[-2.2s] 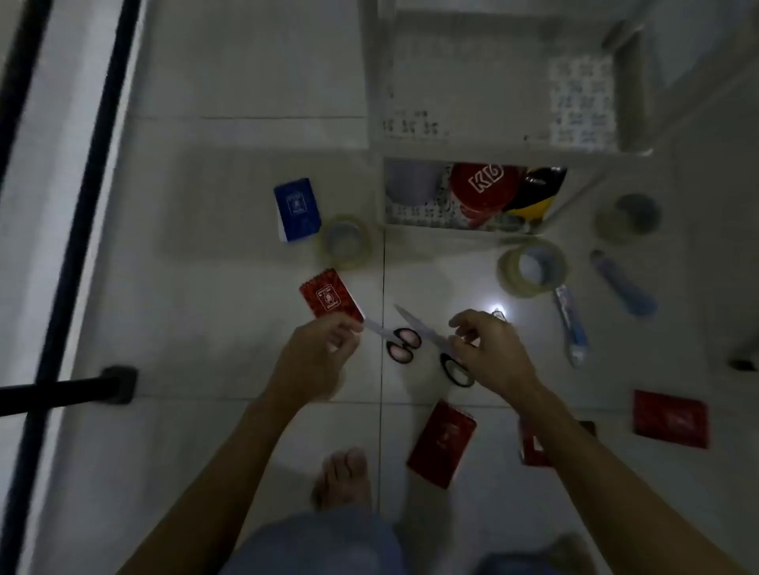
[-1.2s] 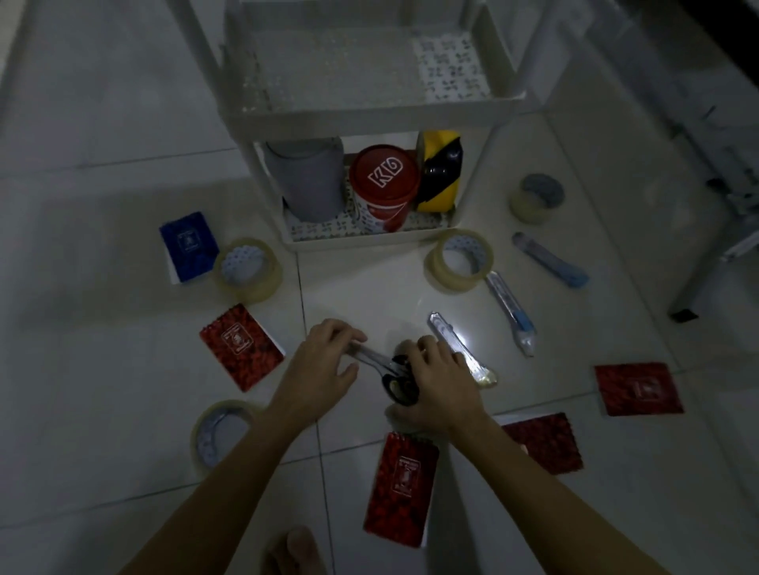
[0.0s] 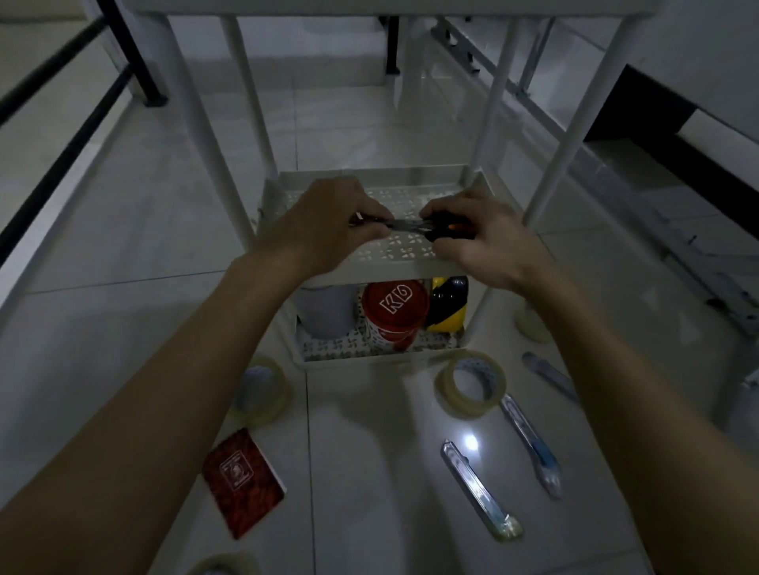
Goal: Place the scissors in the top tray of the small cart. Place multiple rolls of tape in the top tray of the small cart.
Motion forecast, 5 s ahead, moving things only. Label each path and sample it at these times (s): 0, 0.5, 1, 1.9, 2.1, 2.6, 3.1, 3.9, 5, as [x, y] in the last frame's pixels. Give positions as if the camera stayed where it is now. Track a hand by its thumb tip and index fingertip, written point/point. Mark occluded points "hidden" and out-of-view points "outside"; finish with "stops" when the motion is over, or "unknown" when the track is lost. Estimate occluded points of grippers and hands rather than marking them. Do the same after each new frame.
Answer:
black and orange scissors: [421, 225] [433, 245] [454, 243] stops
clear tape roll: [225, 566] [225, 566] [225, 566] [240, 559] [270, 481] [330, 231] [296, 198] stops
clear tape roll: [470, 384] [470, 384] [470, 384] [470, 384] [470, 384] [470, 384] [470, 384] [470, 382] [371, 200]
left hand: [384, 228]/[388, 213] [409, 254]/[408, 243] [371, 287]/[375, 277] [242, 510]/[250, 492] [251, 443]/[260, 422] [269, 262]/[228, 225] [279, 265]/[257, 238] [424, 410]/[426, 405] [331, 244]/[326, 217]
right hand: [433, 241]/[422, 212] [449, 234]/[438, 227] [424, 281]/[416, 272] outside/[264, 540] [290, 509]/[297, 484] [339, 262]/[348, 238] [304, 237]/[302, 232] [476, 424]/[463, 401] [386, 219]/[381, 214]

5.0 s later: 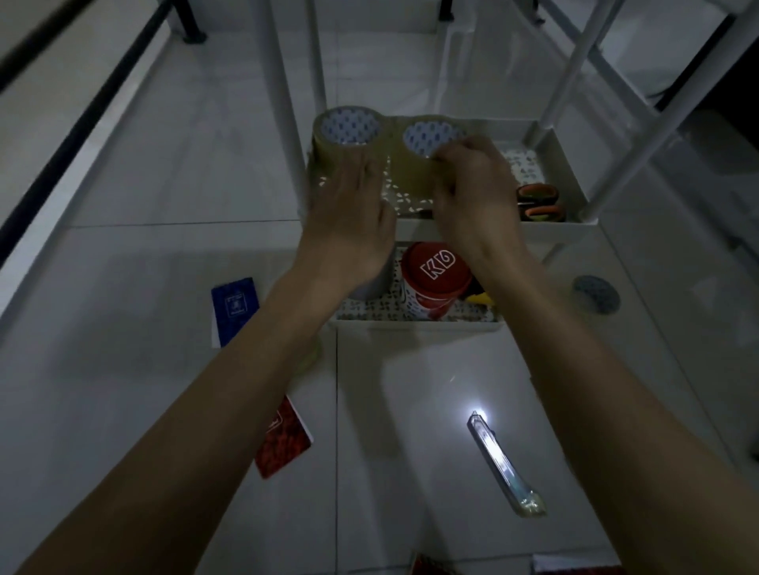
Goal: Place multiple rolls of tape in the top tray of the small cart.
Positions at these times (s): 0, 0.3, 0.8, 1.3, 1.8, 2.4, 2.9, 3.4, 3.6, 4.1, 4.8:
clear tape roll: hidden hidden [289, 342] [320, 345] [370, 196] [353, 120] stops
thin pale tape roll: [592, 298] [592, 298] [592, 298] [592, 298] [592, 298] [592, 298] [592, 298] [592, 298] [592, 299] [576, 322] [453, 101]
left hand: [385, 195]/[380, 166] [384, 196]/[389, 157] [299, 375]/[299, 347] [318, 346]/[326, 321] [290, 184]/[262, 144] [318, 200]/[315, 167] [378, 269]/[378, 265] [487, 341]/[501, 337] [490, 342]/[503, 341] [487, 311]/[503, 309] [404, 189]/[377, 114]
right hand: [447, 172]/[441, 167] [427, 183]/[423, 167] [368, 293]/[366, 288] [349, 350]/[336, 312] [390, 226]/[403, 200] [374, 126]/[353, 111] [465, 217]/[462, 213] [565, 331]/[574, 301] [565, 329]/[581, 296] [580, 333]/[590, 322] [471, 126]/[465, 115]

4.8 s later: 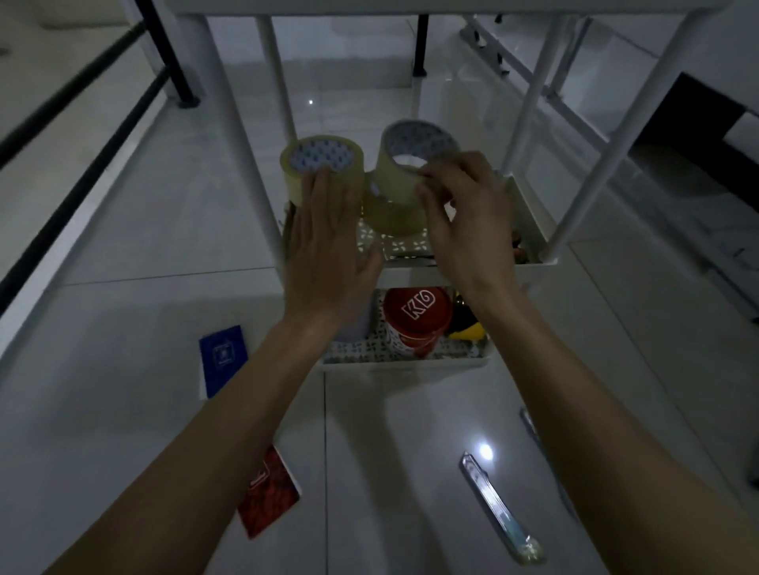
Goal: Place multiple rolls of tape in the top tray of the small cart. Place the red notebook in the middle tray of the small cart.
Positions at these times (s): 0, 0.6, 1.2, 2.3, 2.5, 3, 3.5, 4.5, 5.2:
thin pale tape roll: [415, 160] [399, 171] [403, 190] hidden hidden hidden hidden hidden hidden
red spiral notebook: [269, 494] [269, 494] [262, 478] [454, 549] [474, 568] outside outside outside [387, 511]
red spiral notebook: outside outside outside outside outside outside outside outside [387, 526]
red spiral notebook: outside outside outside outside outside outside outside outside [420, 528]
left hand: [375, 241]/[345, 176] [367, 260]/[362, 221] [271, 472]/[237, 439] outside/[421, 557] outside outside/[445, 564] [517, 557]/[492, 528] [479, 524]/[488, 515] [396, 498]/[393, 477]
right hand: [429, 184]/[424, 174] [418, 214]/[413, 195] [326, 440]/[316, 434] [446, 526]/[462, 535] [467, 550]/[481, 552] [502, 564]/[507, 572] outside/[503, 550] [490, 532]/[501, 521] [413, 533]/[418, 501]

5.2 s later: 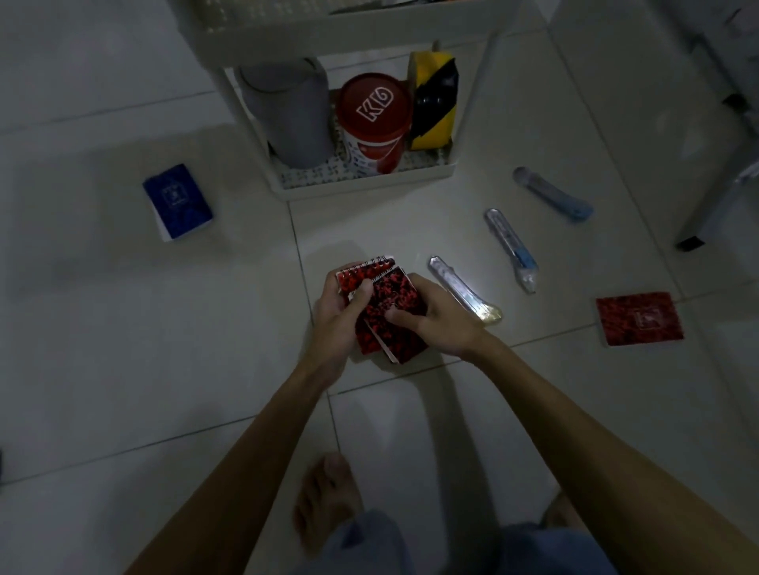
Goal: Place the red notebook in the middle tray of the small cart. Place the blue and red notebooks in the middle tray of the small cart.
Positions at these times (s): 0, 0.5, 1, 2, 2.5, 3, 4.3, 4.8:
red spiral notebook: [395, 314] [360, 304] [361, 302] hidden hidden hidden hidden hidden
left hand: [368, 286]/[365, 272] [361, 310]/[344, 292] [352, 308]/[339, 292] unknown
right hand: [387, 311]/[390, 290] [373, 305]/[370, 279] [381, 307]/[385, 284] unknown

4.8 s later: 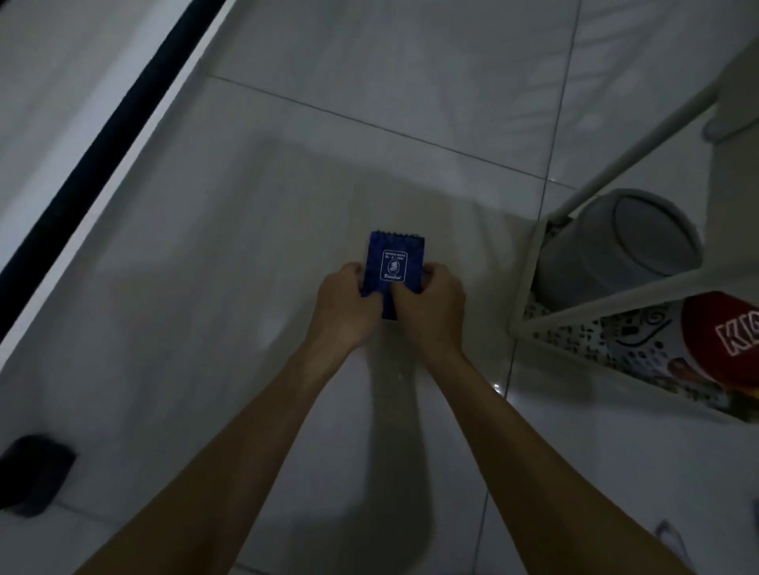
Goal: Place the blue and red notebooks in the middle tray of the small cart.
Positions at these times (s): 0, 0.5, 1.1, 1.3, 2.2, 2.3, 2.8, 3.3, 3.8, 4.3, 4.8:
red spiral notebook: outside outside outside outside outside outside outside [658, 524] [619, 511] [713, 556] hidden
blue spiral notebook: [394, 270] [450, 351] outside outside outside outside [708, 511] [666, 498] [622, 493] [732, 483] hidden
left hand: [373, 291]/[365, 266] [440, 324]/[422, 309] outside/[753, 553] outside outside outside [727, 555]/[725, 526] [642, 503]/[660, 488] [601, 511]/[602, 479] [701, 558]/[700, 488] unknown
right hand: [390, 283]/[407, 275] [451, 357]/[468, 336] outside outside outside outside outside [684, 544]/[710, 526] [636, 537]/[629, 508] [743, 568]/[729, 515] unknown

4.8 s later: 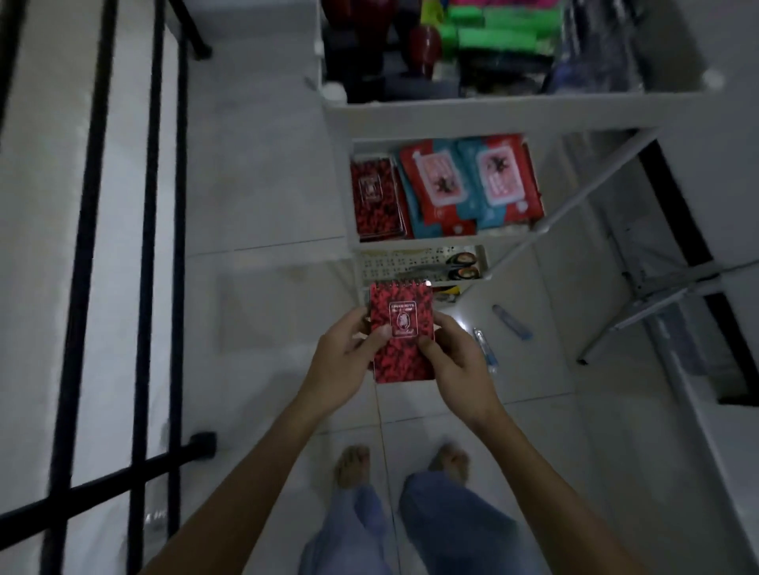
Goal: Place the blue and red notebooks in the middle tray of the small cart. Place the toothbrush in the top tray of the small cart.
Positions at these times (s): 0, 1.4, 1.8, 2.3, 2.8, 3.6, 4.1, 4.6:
red spiral notebook: [402, 331] [373, 196] [373, 196] hidden hidden hidden hidden hidden
green wrapped utility knife: [460, 379] [460, 379] [460, 379] [458, 379] [461, 362] [453, 341] [427, 304] [410, 263]
blue wrapped utility knife: [485, 349] [485, 349] [485, 349] [479, 344] [485, 330] [474, 330] [458, 287] [440, 267]
light blue wrapped utility knife: [511, 321] [511, 321] [511, 321] [511, 321] [511, 321] [485, 333] [467, 295] [444, 273]
left hand: [387, 323]/[392, 309] [369, 255]/[347, 245] [456, 358]/[461, 350] [460, 362]/[452, 361] [468, 347]/[458, 336] [463, 326]/[464, 321] [430, 286]/[436, 292] [410, 258]/[414, 251]
right hand: [422, 335]/[413, 311] [413, 214]/[411, 214] [513, 344]/[510, 348] [491, 349]/[495, 349] [492, 342]/[498, 339] [485, 333]/[489, 338] [464, 300]/[465, 301] [442, 270]/[452, 282]

